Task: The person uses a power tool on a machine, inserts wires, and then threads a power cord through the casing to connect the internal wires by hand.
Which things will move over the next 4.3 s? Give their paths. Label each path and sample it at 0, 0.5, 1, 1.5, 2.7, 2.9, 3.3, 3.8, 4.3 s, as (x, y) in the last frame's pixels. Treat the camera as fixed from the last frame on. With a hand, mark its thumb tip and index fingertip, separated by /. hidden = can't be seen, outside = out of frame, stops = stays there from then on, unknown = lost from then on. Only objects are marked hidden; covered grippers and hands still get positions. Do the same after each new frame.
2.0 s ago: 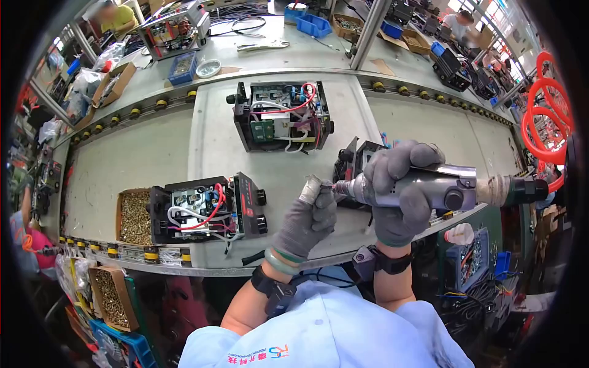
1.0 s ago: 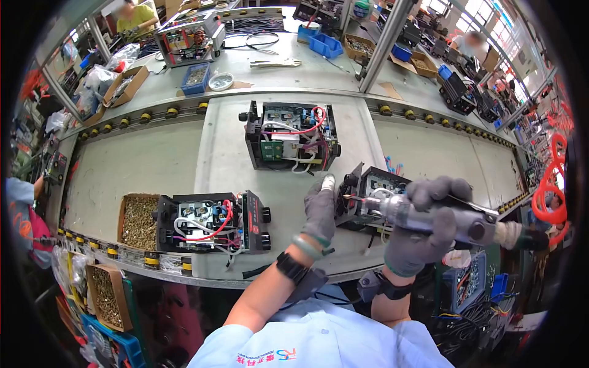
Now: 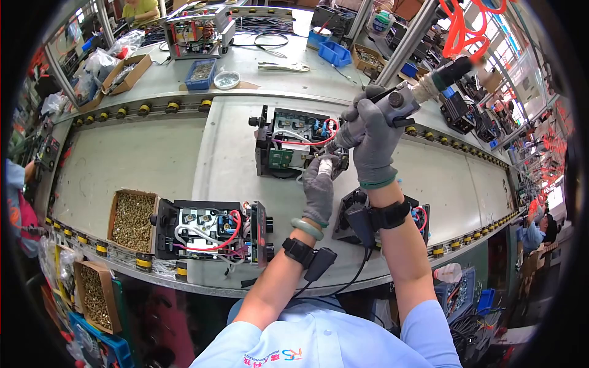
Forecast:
silver pneumatic screwdriver: (391, 106) (382, 106) (368, 97) (341, 74) (444, 273) (445, 279) (470, 301) (486, 292) (496, 280)
left hand: (326, 160)/(335, 157) (328, 159)/(337, 157) (321, 145)/(330, 145) (318, 143)/(329, 149) (124, 268)/(135, 269) (125, 249)/(125, 237) (157, 225)/(155, 200) (175, 233)/(175, 213) (157, 231)/(165, 220)
right hand: (363, 102)/(369, 89) (356, 100)/(363, 89) (339, 94)/(348, 83) (308, 88)/(313, 79) (428, 272)/(434, 242) (437, 278)/(443, 246) (460, 294)/(465, 288) (483, 286)/(487, 284) (494, 270)/(495, 268)

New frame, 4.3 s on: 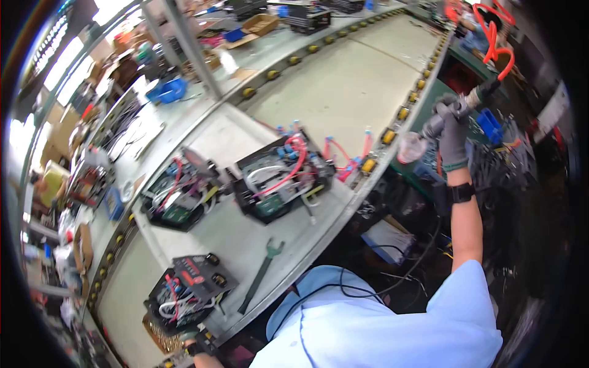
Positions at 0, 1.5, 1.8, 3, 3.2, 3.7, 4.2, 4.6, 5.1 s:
silver pneumatic screwdriver: (456, 110) (408, 145) stops
open black welding machine: (281, 177) (294, 160) (293, 162) (294, 159) (294, 158) (302, 162) (302, 162) (296, 161) (283, 174)
left hand: (178, 319)/(178, 308) (200, 286)/(189, 280) (201, 285)/(196, 280) (201, 159)/(201, 155) (198, 158)/(197, 156) (314, 144)/(305, 134) (329, 144)/(327, 139) (307, 162)/(315, 151) (272, 208)/(259, 180)
right hand: (441, 105)/(442, 101) (334, 147)/(340, 126) (332, 153)/(337, 128) (332, 140)/(338, 130) (330, 143)/(339, 131) (327, 146)/(338, 132) (333, 157)/(340, 139) (333, 154)/(339, 140) (350, 139)/(351, 134)

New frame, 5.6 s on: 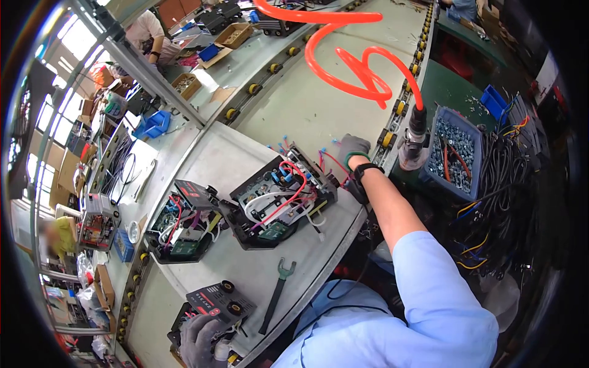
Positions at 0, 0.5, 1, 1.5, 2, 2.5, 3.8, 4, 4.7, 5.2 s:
open black welding machine: (210, 317) (210, 317) (210, 317) (216, 324) (217, 325) (211, 331) (222, 329) (222, 329) (220, 328) (213, 329)
red wires with blue and pink terminals: (335, 160) (334, 148) (332, 126) (232, 345) (217, 341) (215, 343) (213, 343) (214, 343) (219, 340) (230, 346)
left hand: (225, 338)/(216, 323) (233, 343)/(220, 329) (158, 337)/(151, 330) (183, 353)/(184, 343) (199, 328)/(195, 326) (196, 344)/(198, 336) (196, 326)/(197, 314) (197, 325)/(196, 313) (203, 322)/(191, 310) (201, 325)/(200, 314)
right hand: (344, 147)/(346, 144) (324, 157)/(332, 157) (331, 107)/(323, 104) (228, 347)/(232, 347) (215, 336)/(218, 333) (211, 338)/(209, 334) (211, 339)/(213, 336) (211, 339)/(213, 336) (215, 337)/(214, 332) (236, 353)/(219, 347)

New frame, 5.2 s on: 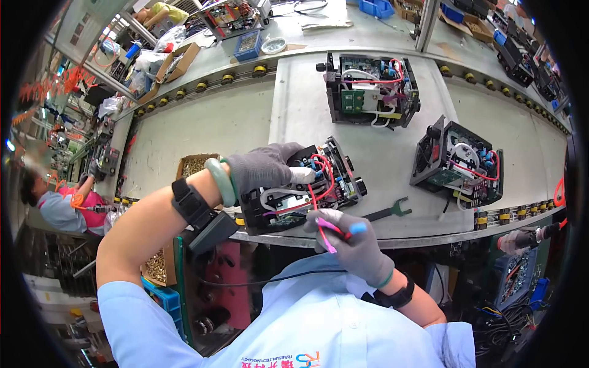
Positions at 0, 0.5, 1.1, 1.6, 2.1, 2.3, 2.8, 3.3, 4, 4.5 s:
open black welding machine: (299, 189) (297, 191) (284, 186) (298, 186) (304, 187) (305, 187) (307, 186) (305, 183) (334, 196) (334, 196)
red wires with blue and pink terminals: (329, 225) (339, 230) (294, 245) (281, 232) (285, 232) (281, 235) (278, 230) (266, 228) (466, 236) (490, 213)
left hand: (318, 176)/(308, 164) (310, 169)/(304, 153) (268, 230)/(265, 225) (244, 183)/(242, 172) (242, 180)/(245, 172) (243, 181)/(245, 173) (242, 181)/(244, 173) (237, 181)/(234, 170) (475, 221)/(487, 228) (483, 146)/(486, 145)
right hand: (318, 238)/(307, 214) (314, 233)/(306, 219) (283, 232)/(277, 221) (284, 214)/(286, 211) (277, 224)/(287, 210) (272, 229)/(284, 211) (269, 230)/(283, 213) (275, 213)/(274, 206) (469, 231)/(458, 231) (502, 198)/(490, 197)

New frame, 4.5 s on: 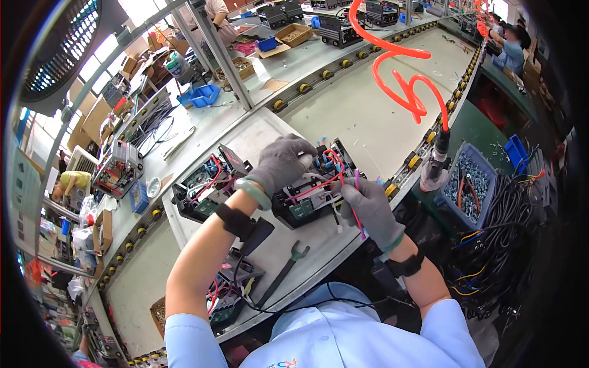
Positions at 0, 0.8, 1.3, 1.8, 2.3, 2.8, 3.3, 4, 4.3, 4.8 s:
red wires with blue and pink terminals: (354, 202) (340, 194) (336, 196) (336, 194) (337, 199) (338, 196) (306, 199) (292, 204) (295, 202) (286, 204)
left hand: (306, 160)/(311, 154) (316, 154)/(312, 148) (326, 157)/(315, 152) (326, 158)/(311, 156) (322, 160)/(309, 154) (324, 166)/(316, 157) (286, 213)/(293, 197) (287, 220)/(263, 209) stops
right hand: (346, 187)/(337, 195) (329, 179)/(323, 188) (326, 177)/(320, 187) (326, 177)/(325, 192) (326, 181)/(322, 188) (348, 213)/(331, 201) (309, 201)/(301, 191) (303, 197)/(303, 195) (307, 197)/(305, 197) (293, 196)/(291, 195)

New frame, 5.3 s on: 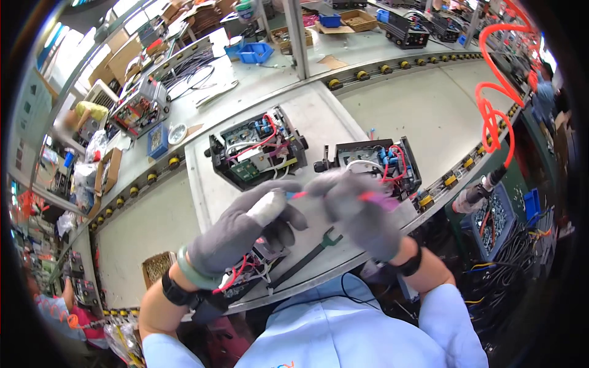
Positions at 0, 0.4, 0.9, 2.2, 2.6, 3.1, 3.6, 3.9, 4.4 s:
red wires with blue and pink terminals: (336, 195) (261, 229) (269, 237) (272, 161) (263, 158) (262, 154) (268, 156) stops
left hand: (280, 195)/(300, 196) (252, 200)/(258, 206) (249, 192)/(256, 197) (254, 136)/(257, 129) (240, 126)/(242, 116) (258, 121)/(256, 116) (264, 125)/(255, 115) (264, 126)/(258, 115) (262, 127)/(262, 112)
right hand: (329, 192)/(309, 196) (280, 259)/(265, 248) (268, 228)/(262, 246) (269, 143)/(261, 158) (262, 148)/(255, 161) (261, 146)/(254, 159) (265, 143)/(260, 156) stops

